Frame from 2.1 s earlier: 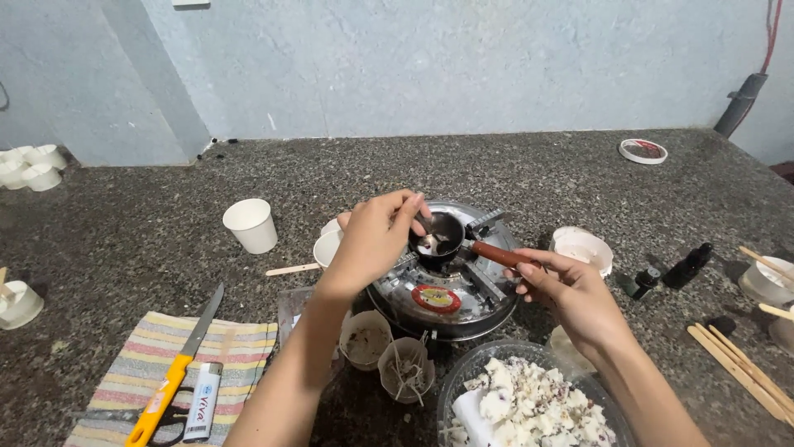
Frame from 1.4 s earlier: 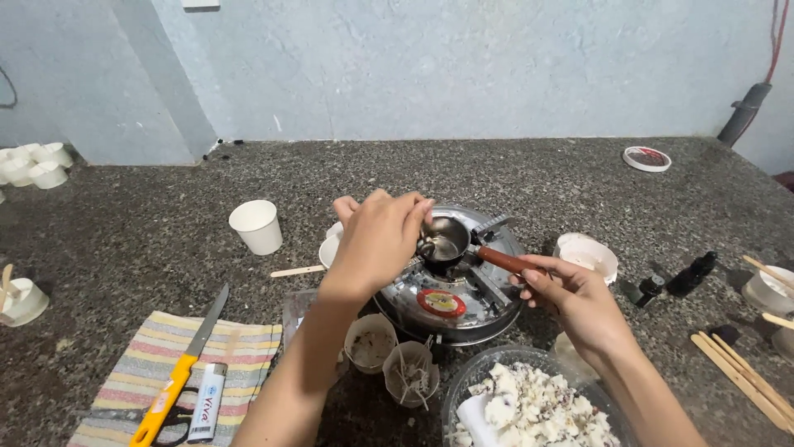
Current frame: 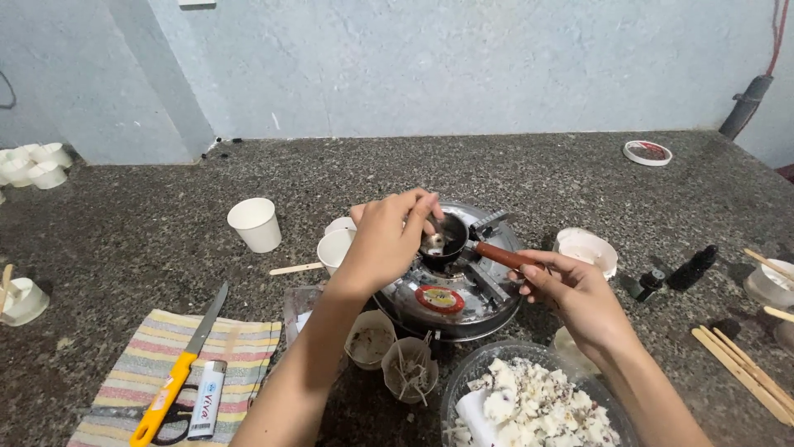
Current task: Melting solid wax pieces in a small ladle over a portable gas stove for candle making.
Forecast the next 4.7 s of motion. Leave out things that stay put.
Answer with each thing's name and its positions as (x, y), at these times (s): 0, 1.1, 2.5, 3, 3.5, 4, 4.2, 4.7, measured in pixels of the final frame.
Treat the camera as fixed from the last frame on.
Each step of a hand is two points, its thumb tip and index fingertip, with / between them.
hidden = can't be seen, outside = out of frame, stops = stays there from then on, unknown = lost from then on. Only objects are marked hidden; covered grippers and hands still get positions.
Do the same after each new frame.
small metal spoon: (434, 228) (443, 231) (430, 232) (428, 232) (411, 240) stops
white and blue lighter: (207, 399) (207, 399) (207, 399) (207, 399) (212, 425) (205, 419) (54, 385) hidden
left hand: (430, 196)/(437, 224) (442, 210)/(448, 231) (427, 204)/(434, 232) (427, 212)/(432, 218) (248, 362)/(229, 372) (217, 385)/(225, 360) (29, 368)/(29, 355) (225, 302)/(232, 286)
right hand: (526, 271)/(519, 254) (526, 267)/(522, 252) (540, 253)/(522, 257) (536, 253)/(523, 255) (529, 255)/(522, 252) stops

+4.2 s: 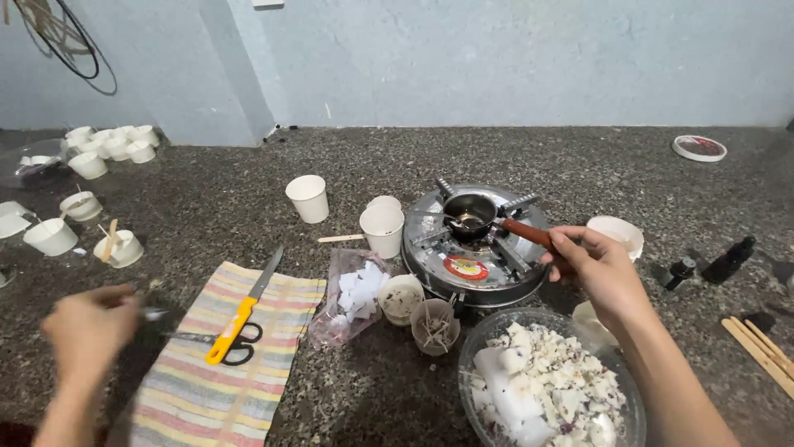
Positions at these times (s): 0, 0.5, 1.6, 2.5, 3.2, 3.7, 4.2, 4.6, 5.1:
small metal spoon: (442, 215) (442, 215) (461, 196) (448, 198) (454, 188) (447, 206) (452, 198) (467, 198) (466, 203)
left hand: (133, 302)/(132, 292) (283, 256)/(289, 245) (464, 185)/(472, 197) (444, 176)/(447, 191) (446, 162)/(455, 177) (424, 173)/(437, 194) (449, 167)/(454, 192) (468, 171)/(474, 190) (471, 175)/(480, 189)

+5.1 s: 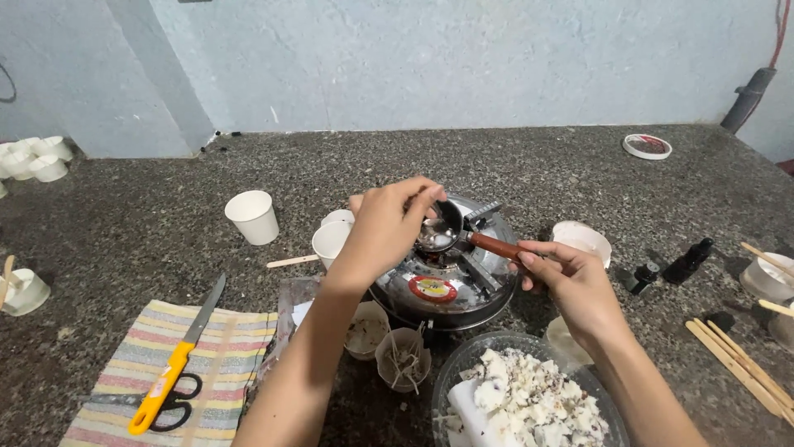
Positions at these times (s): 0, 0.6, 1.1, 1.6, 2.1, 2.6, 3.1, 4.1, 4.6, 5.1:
left hand: (434, 188)/(445, 202) (439, 194)/(446, 220) (436, 195)/(444, 221) (422, 189)/(429, 218) (421, 187)/(424, 218) (425, 186)/(430, 218) (423, 183)/(426, 216) (434, 187)/(441, 225) (439, 187)/(441, 221) (441, 192)/(443, 200)

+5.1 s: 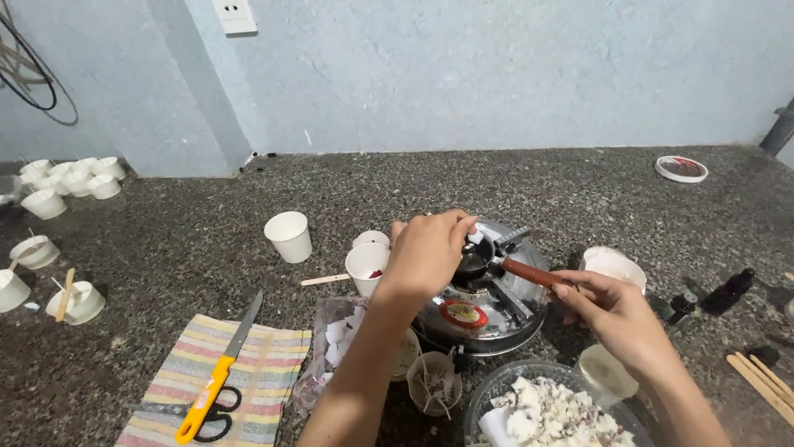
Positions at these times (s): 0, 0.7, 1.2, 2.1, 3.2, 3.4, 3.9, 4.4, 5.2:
small metal spoon: (470, 238) (460, 239) (448, 235) (455, 244) (439, 232) (434, 229) (435, 241) (419, 221) (454, 234)
left hand: (472, 219)/(473, 226) (463, 209)/(469, 232) (437, 200)/(449, 227) (455, 209)/(465, 243) (443, 202)/(429, 230) (427, 199)/(423, 231) (408, 220)/(408, 248) (396, 201)/(407, 218) (450, 218)/(447, 237)

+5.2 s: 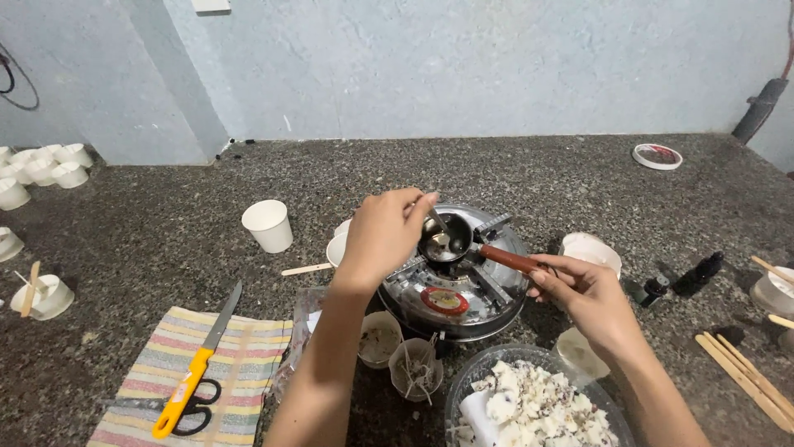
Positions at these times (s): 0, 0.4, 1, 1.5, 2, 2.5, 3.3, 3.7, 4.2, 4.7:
left hand: (431, 204)/(429, 222) (446, 211)/(454, 237) (429, 200)/(432, 230) (432, 203)/(432, 227) (437, 201)/(442, 225) (432, 193)/(438, 221) (451, 205)/(458, 223) (441, 196)/(430, 226) (429, 198)/(429, 214) (441, 205)/(443, 224)
right hand: (537, 275)/(533, 254) (538, 275)/(536, 259) (535, 271)/(533, 254) (533, 274)/(531, 260) (519, 304)/(526, 290) (510, 308)/(533, 300) (511, 304)/(533, 307) (517, 292)/(524, 287) (529, 278)/(521, 265) (531, 270)/(527, 258)

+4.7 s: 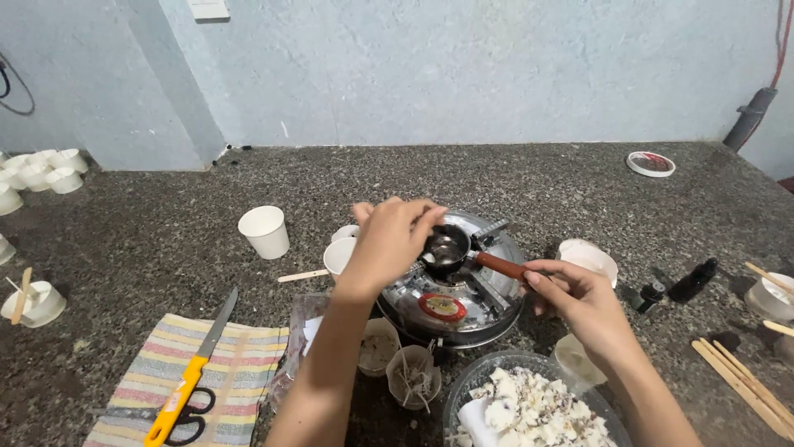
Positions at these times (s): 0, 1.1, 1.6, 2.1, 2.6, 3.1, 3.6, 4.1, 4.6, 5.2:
left hand: (439, 213)/(440, 231) (434, 213)/(439, 234) (431, 211)/(433, 237) (430, 207)/(429, 231) (435, 214)/(438, 233) (443, 217)/(449, 238) (447, 217)/(450, 246) (436, 211)/(436, 235) (448, 219)/(448, 242) (431, 207)/(429, 233)

